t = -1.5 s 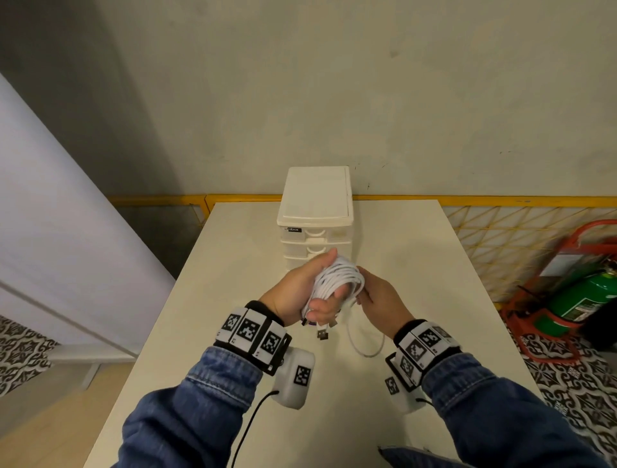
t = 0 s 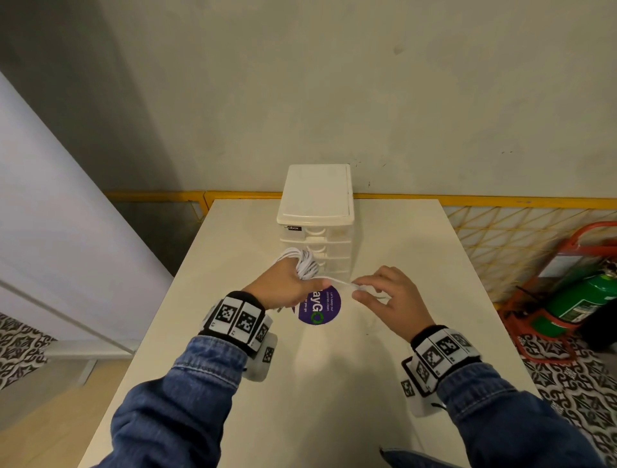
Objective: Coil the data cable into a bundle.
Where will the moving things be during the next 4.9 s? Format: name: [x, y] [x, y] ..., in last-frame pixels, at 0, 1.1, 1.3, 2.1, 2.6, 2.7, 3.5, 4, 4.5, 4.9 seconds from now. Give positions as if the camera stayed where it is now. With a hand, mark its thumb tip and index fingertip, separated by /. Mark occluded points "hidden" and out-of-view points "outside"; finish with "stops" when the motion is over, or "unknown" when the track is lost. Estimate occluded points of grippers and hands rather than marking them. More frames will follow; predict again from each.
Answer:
white data cable: [301, 268] [309, 281] [300, 280] [301, 281] [303, 277] [308, 278] [332, 287] [309, 244] [261, 226] [255, 230]
left hand: [331, 280]/[324, 285] [331, 289]/[314, 303] [320, 288]/[306, 298] [322, 286]/[305, 296] [326, 282]/[308, 293] [330, 281]/[314, 295] [341, 267]/[345, 295] [289, 207]/[318, 231] [281, 206]/[291, 220] [292, 224]/[296, 221]
right hand: [355, 292]/[353, 283] [347, 300]/[335, 281] [369, 278]/[365, 279] [346, 313]/[327, 291] [336, 316]/[333, 291] [331, 310]/[326, 286] [346, 279]/[332, 261] [331, 303]/[322, 294] [316, 312]/[307, 300] [320, 301]/[307, 293]

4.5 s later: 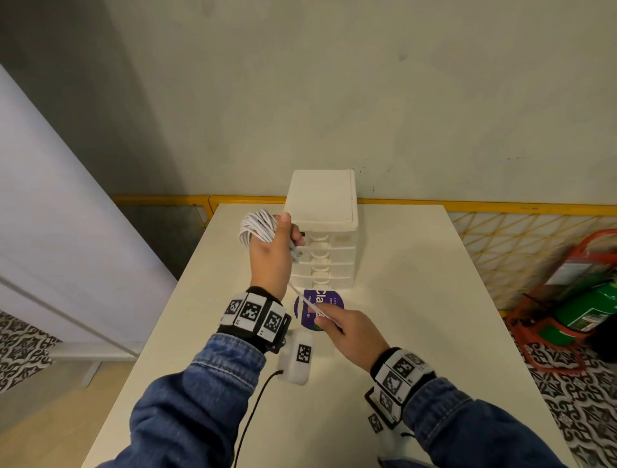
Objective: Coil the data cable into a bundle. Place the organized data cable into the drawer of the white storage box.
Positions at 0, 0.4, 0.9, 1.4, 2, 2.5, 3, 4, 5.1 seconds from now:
white data cable: [264, 232] [258, 236] [338, 300] [336, 293] [348, 296] [341, 292] [304, 293] [293, 232] [294, 236]
translucent plastic drawer: [322, 283] [322, 283] [322, 283] [322, 283] [322, 283] [322, 283] [322, 283] [322, 283] [307, 281]
left hand: [285, 213]/[294, 226] [296, 230]/[299, 227] [356, 270]/[359, 313] [355, 297]/[345, 309] [355, 282]/[351, 278] [335, 266]/[342, 267] [309, 260]/[311, 261] [298, 197]/[299, 200] [308, 207]/[293, 218]
right hand: [319, 319]/[310, 306] [323, 308]/[310, 300] [354, 267]/[341, 245] [349, 265]/[328, 272] [359, 261]/[346, 262] [349, 262]/[339, 260] [312, 263]/[303, 261] [327, 290]/[322, 294] [318, 311]/[315, 315]

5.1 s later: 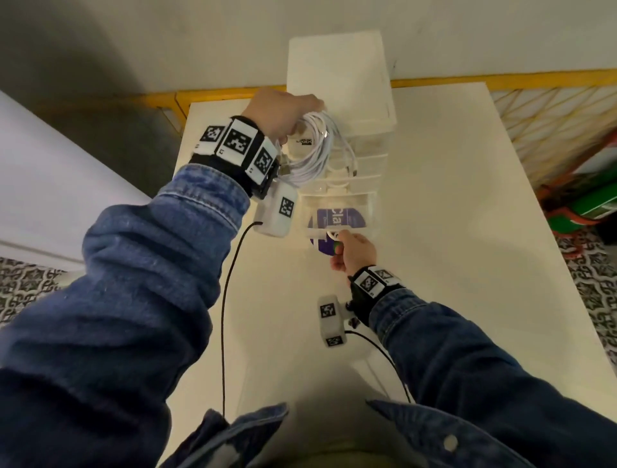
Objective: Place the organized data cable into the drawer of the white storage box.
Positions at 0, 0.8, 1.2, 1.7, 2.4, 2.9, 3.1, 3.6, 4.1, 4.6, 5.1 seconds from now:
white data cable: [308, 148] [308, 150] [331, 218] [344, 225] [341, 222] [336, 226] [334, 225] [334, 224] [334, 222] [330, 223] [329, 222]
translucent plastic drawer: [337, 214] [339, 231] stops
left hand: [327, 100]/[305, 119] [322, 102]/[304, 120] [342, 173]/[333, 187] [332, 184]/[334, 212] [318, 208]/[319, 207] [318, 217]/[319, 215] [316, 211]/[316, 209] [335, 230]/[323, 219] [329, 228]/[320, 210] [303, 188]/[301, 188] [342, 135]/[326, 106]
right hand: [338, 237]/[337, 242] [364, 261]/[352, 271] [378, 225]/[382, 219] [378, 235]/[370, 221] [350, 243]/[342, 228] [339, 246]/[343, 223] [338, 240]/[345, 215] [340, 239]/[345, 215] [332, 245]/[333, 215] [328, 247]/[327, 222] [329, 243]/[324, 223]

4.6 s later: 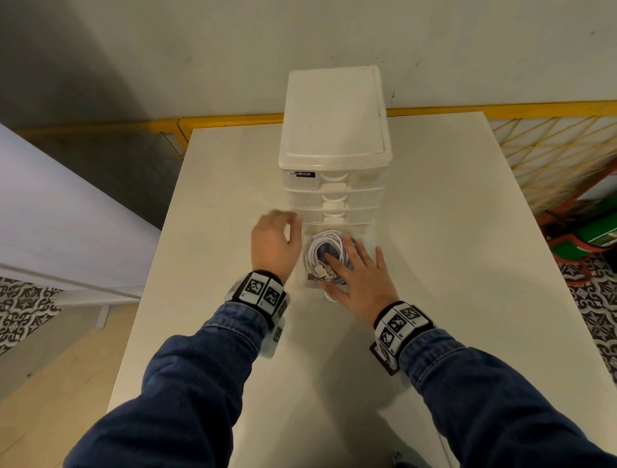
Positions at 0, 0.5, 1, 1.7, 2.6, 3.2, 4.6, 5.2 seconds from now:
white data cable: [326, 255] [325, 253] [324, 252] [324, 248] [323, 243] [323, 243] [316, 235] [316, 233]
translucent plastic drawer: [334, 261] [335, 258] [335, 256] [335, 254] [334, 248] [334, 248] [334, 241] [333, 238]
left hand: [298, 219]/[296, 219] [337, 169]/[322, 139] [333, 167]/[320, 140] stops
right hand: [323, 281]/[323, 252] [324, 277]/[320, 254] [334, 274]/[322, 249] [330, 282]/[329, 237] [325, 270]/[315, 235] [334, 265]/[320, 239] [324, 247]/[328, 228] [341, 267]/[326, 243]

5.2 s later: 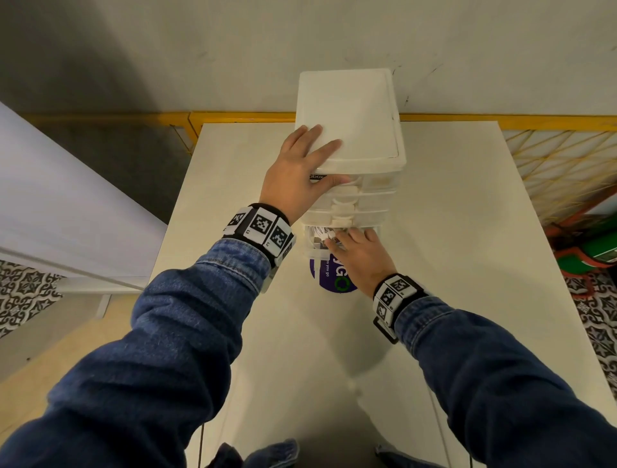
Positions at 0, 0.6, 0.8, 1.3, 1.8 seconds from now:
translucent plastic drawer: [340, 242] [343, 240] [343, 238] [343, 227] [341, 229]
right hand: [347, 272]/[333, 247] [353, 250]/[384, 222] [353, 247]/[387, 217] [347, 230]/[378, 207] [346, 233]/[378, 215]

